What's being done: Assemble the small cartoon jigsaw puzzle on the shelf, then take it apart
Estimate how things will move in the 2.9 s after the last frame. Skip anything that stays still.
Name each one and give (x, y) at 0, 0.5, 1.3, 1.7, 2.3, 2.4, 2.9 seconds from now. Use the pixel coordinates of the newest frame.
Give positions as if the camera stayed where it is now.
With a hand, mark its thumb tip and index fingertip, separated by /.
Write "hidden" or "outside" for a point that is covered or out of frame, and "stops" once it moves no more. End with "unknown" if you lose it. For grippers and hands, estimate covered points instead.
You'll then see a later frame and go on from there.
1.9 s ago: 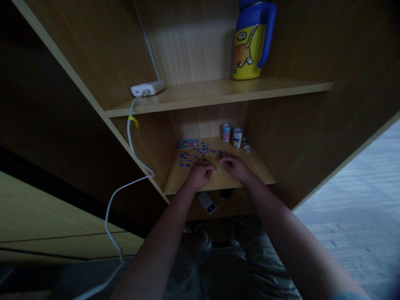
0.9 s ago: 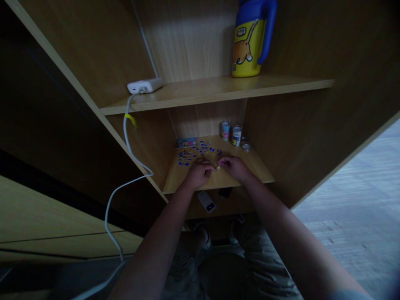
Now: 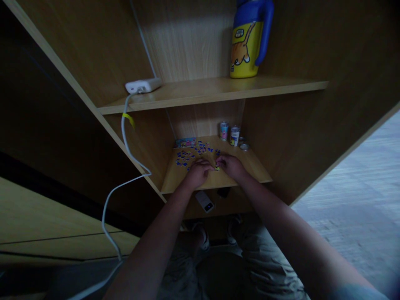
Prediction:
right hand: (218, 164)/(216, 164) (219, 160)/(218, 163) (222, 171)/(219, 171) (222, 168)/(220, 169) (222, 170)/(221, 167) stops

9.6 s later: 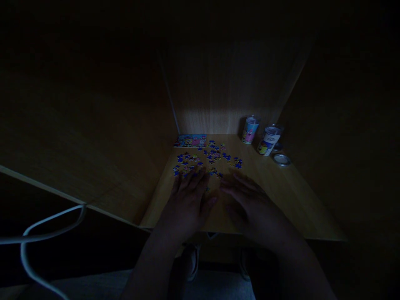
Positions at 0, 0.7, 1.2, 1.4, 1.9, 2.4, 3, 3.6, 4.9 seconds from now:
left hand: (215, 199)/(211, 176) (208, 191)/(200, 175) (200, 185)/(187, 173) (205, 188)/(194, 171) (210, 192)/(202, 171) (209, 192)/(202, 175) (209, 191)/(201, 174) (187, 167)/(188, 163) (250, 179)/(241, 179)
right hand: (231, 207)/(219, 190) (231, 204)/(220, 188) (232, 200)/(224, 183) (235, 196)/(229, 181) (240, 195)/(231, 179) (244, 196)/(232, 180) (248, 198)/(232, 178) (248, 187)/(240, 176) (254, 179)/(251, 179)

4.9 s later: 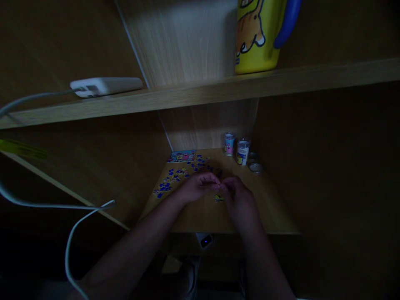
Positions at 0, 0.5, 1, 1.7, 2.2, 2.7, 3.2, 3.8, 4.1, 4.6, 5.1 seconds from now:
small yellow puzzle piece: hidden hidden hidden hidden hidden (209, 164) (222, 183) (216, 188) stops
left hand: (221, 186)/(217, 187) (199, 159)/(200, 159) (197, 162)/(194, 163) (196, 161)/(200, 160) (199, 158)/(198, 160) (211, 163)/(208, 165) (220, 187)/(219, 186) (206, 163)/(213, 162) (203, 165)/(207, 166) (203, 166)/(212, 165) (204, 166)/(212, 166)

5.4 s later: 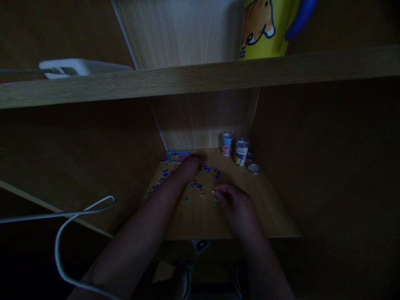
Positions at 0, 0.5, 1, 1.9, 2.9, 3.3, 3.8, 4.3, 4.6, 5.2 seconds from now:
small yellow puzzle piece: (213, 192) (215, 190) (216, 192) (232, 191) (226, 192) (226, 194) (227, 194) (227, 195) (225, 197) hidden
left hand: (201, 167)/(207, 167) (200, 164)/(207, 157) (195, 208)/(206, 200) (193, 202)/(196, 201) (198, 199)/(203, 194) (199, 203)/(207, 200) (195, 212)/(212, 199) (201, 204)/(206, 194) (205, 214)/(219, 205) (211, 215)/(217, 208)
right hand: (218, 192)/(215, 192) (220, 191)/(216, 191) (221, 192)/(217, 192) (236, 191)/(233, 190) (231, 192)/(226, 191) (230, 193)/(226, 193) (228, 193)/(224, 195) (236, 192)/(232, 191) (232, 194)/(228, 195) (224, 194)/(231, 196)

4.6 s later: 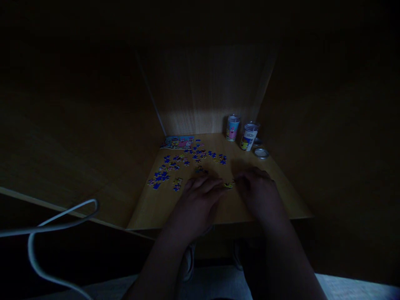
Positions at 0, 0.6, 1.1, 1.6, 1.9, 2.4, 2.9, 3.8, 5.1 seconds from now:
yellow joined puzzle pieces: (229, 185) (229, 185) (229, 185) (229, 185) (229, 185) (221, 195) (219, 196) (220, 197) (229, 187)
yellow and blue puzzle piece: hidden hidden hidden (193, 188) (191, 186) (217, 192) (216, 191) (217, 194) hidden
left hand: (214, 200)/(230, 190) (222, 201)/(228, 193) (207, 190)/(214, 182) (171, 188)/(177, 183) (191, 190)/(193, 187) (211, 192)/(217, 191) (212, 191)/(219, 191) (212, 192)/(217, 193) (220, 197)/(220, 195)
right hand: (241, 179)/(237, 180) (233, 179)/(239, 181) (241, 176)/(239, 181) (239, 179)/(236, 180) (233, 182)/(231, 183) (223, 194)/(223, 195) (222, 196)/(222, 196) (222, 196)/(223, 196) (248, 176)/(245, 173)

